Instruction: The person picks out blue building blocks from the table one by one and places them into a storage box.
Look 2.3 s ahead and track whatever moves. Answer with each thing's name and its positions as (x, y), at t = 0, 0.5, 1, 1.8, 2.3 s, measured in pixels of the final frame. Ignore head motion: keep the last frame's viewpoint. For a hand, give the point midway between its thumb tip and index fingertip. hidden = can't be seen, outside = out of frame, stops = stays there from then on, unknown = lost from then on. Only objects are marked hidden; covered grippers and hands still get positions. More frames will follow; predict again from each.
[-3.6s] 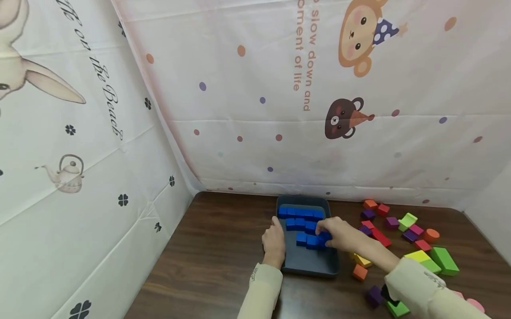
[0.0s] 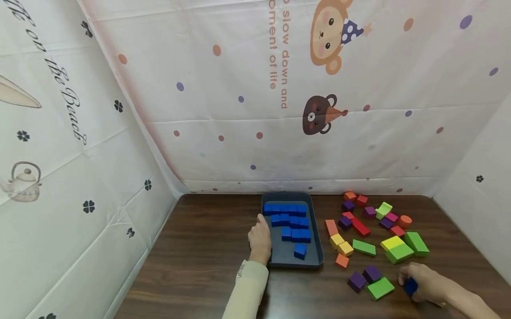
blue cube block: (410, 286) (406, 273) (373, 259) (316, 235) (310, 244)
right hand: (416, 296) (411, 281) unknown

